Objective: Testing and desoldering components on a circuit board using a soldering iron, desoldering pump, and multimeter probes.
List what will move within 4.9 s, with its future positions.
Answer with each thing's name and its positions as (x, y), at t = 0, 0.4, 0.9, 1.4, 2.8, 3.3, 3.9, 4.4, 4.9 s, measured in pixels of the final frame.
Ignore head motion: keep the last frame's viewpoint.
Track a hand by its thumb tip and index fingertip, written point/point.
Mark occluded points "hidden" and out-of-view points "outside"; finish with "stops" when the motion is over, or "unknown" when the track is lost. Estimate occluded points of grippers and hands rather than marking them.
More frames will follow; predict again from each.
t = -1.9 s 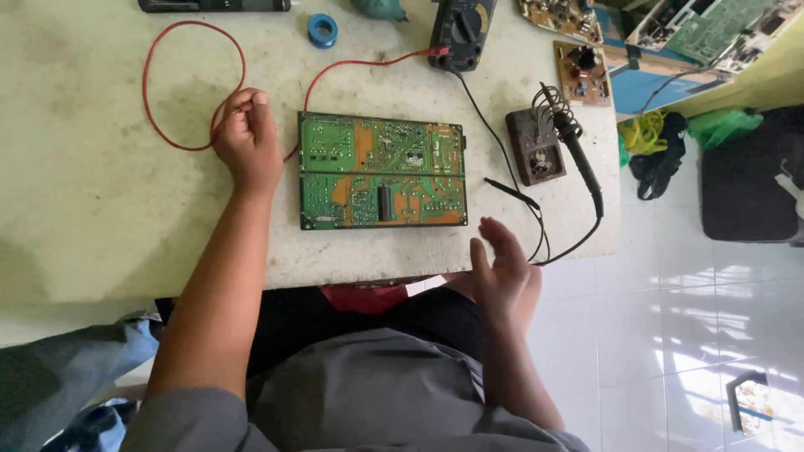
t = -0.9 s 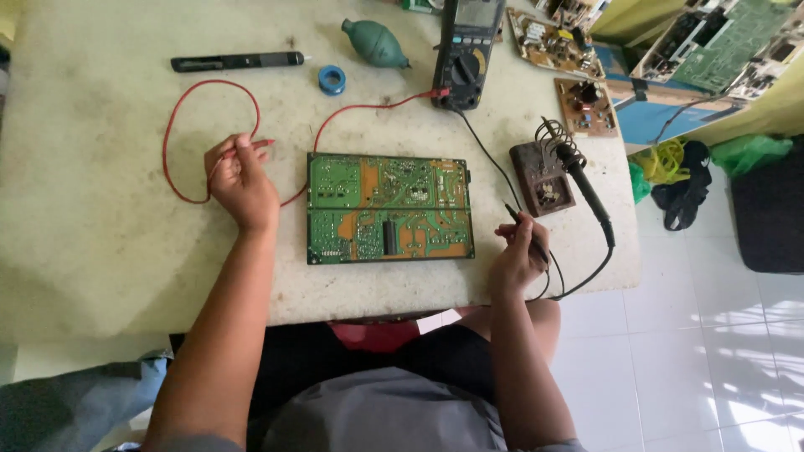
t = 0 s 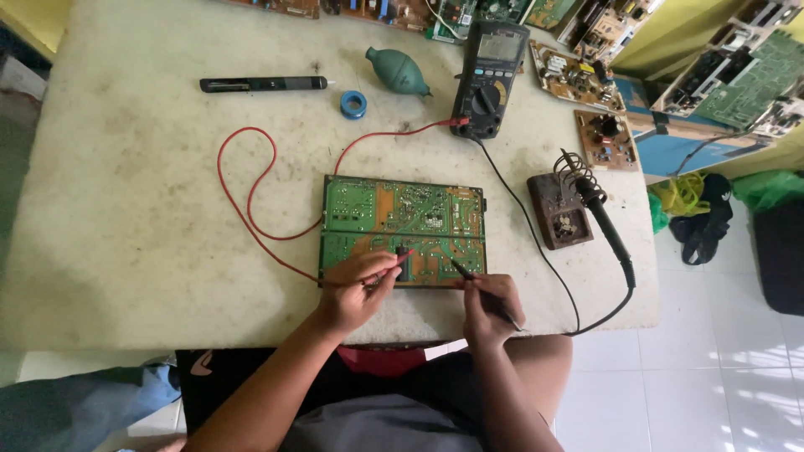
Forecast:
black multimeter probe: (477, 288) (467, 284) (463, 286) (462, 285) (461, 285) (461, 285) (503, 227) (491, 226) (490, 227)
right hand: (466, 281)/(474, 287) (453, 276)/(461, 280) (449, 276)/(455, 280) (449, 275)/(453, 280) (449, 276)/(452, 281) (449, 275)/(455, 280) (496, 226)/(507, 229) (481, 225)/(491, 224) (480, 225)/(491, 224)

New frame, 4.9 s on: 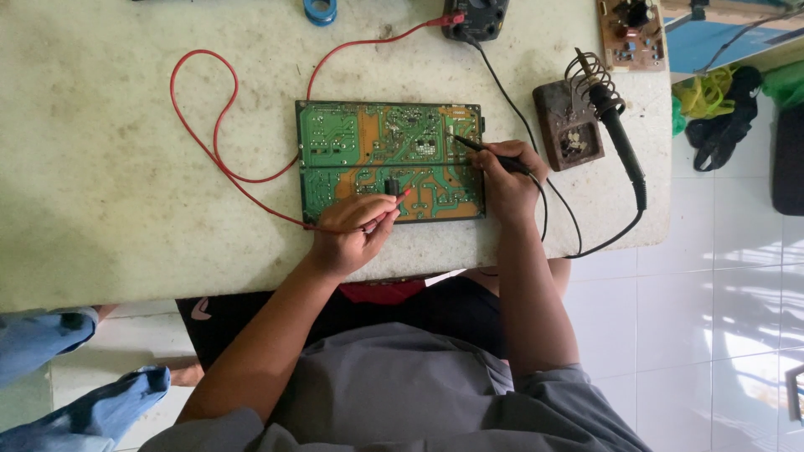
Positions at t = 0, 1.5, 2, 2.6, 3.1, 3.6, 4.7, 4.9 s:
red multimeter probe: (388, 208) (400, 146) stops
left hand: (394, 211)/(394, 208) (416, 144)/(416, 141) (413, 145)/(413, 143) stops

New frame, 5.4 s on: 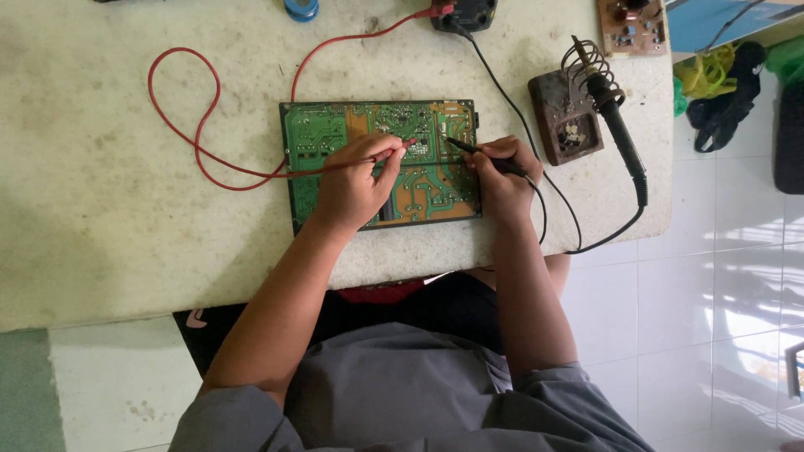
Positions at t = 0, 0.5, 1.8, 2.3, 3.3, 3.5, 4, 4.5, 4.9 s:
red multimeter probe: (388, 152) (388, 152) (388, 152) (389, 151) (388, 150) (375, 147) (368, 153) stops
left hand: (399, 150)/(401, 149) (400, 148)/(402, 148) (399, 149)/(402, 147) (400, 148)/(401, 147) (399, 147)/(401, 146) (382, 143)/(383, 141) (376, 148)/(376, 145) stops

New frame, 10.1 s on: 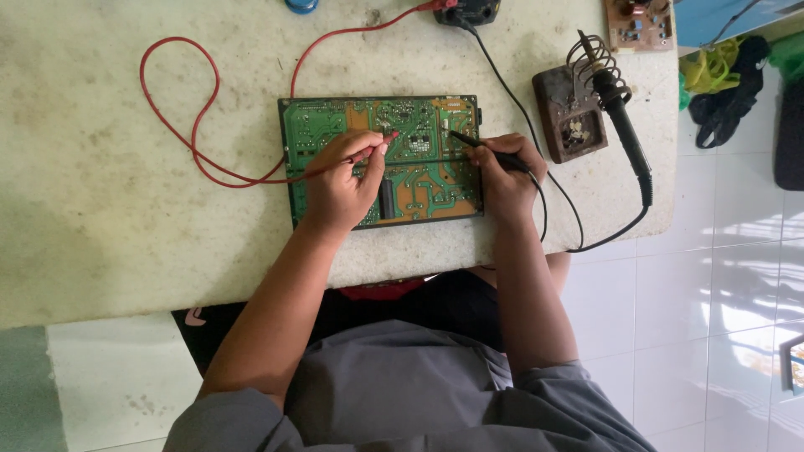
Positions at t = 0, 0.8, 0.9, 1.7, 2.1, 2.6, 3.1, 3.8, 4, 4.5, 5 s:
black multimeter probe: (486, 149) (486, 150) (486, 150) (486, 149) (487, 150) (489, 131) (478, 132) stops
right hand: (478, 147)/(488, 147) (477, 146)/(487, 147) (477, 146)/(487, 148) (477, 146)/(488, 148) (477, 146)/(487, 150) (482, 131)/(492, 132) (471, 131)/(482, 133) stops

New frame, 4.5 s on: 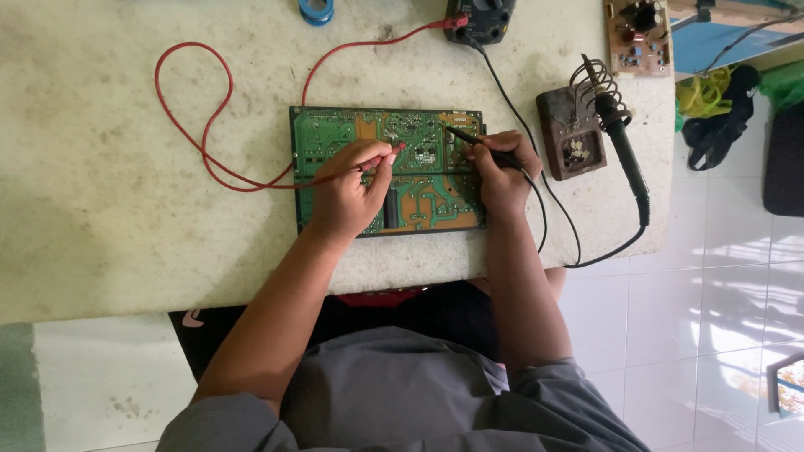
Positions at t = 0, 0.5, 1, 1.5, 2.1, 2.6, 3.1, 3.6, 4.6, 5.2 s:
black multimeter probe: (482, 146) (483, 146) (483, 146) (482, 145) (483, 146) (483, 146) (483, 145) (483, 147) (478, 161) (478, 160)
right hand: (474, 144)/(484, 147) (475, 144)/(485, 147) (476, 144)/(486, 148) (476, 143)/(486, 147) (476, 143)/(486, 147) (476, 143)/(485, 147) (475, 143)/(485, 146) (475, 143)/(486, 147) (470, 159)/(480, 163) (469, 159)/(479, 164)

